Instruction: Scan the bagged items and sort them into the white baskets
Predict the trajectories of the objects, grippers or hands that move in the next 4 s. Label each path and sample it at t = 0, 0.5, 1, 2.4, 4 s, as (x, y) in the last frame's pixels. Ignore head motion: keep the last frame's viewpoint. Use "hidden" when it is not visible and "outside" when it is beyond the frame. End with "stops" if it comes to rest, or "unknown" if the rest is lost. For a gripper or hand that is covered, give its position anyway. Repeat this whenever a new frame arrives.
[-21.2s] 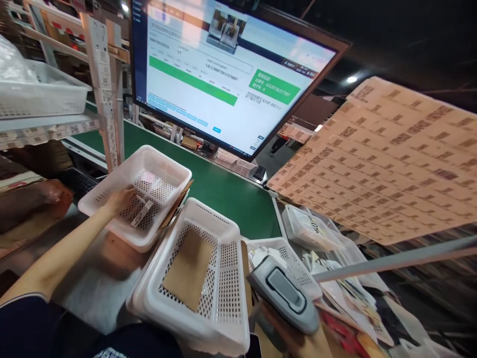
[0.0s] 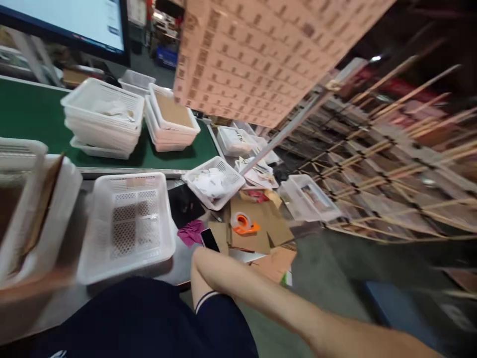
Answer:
gray handheld barcode scanner: hidden hidden (204, 233) (146, 227) (259, 200)
clear bagged item with barcode label: hidden hidden (127, 202) (115, 249) hidden

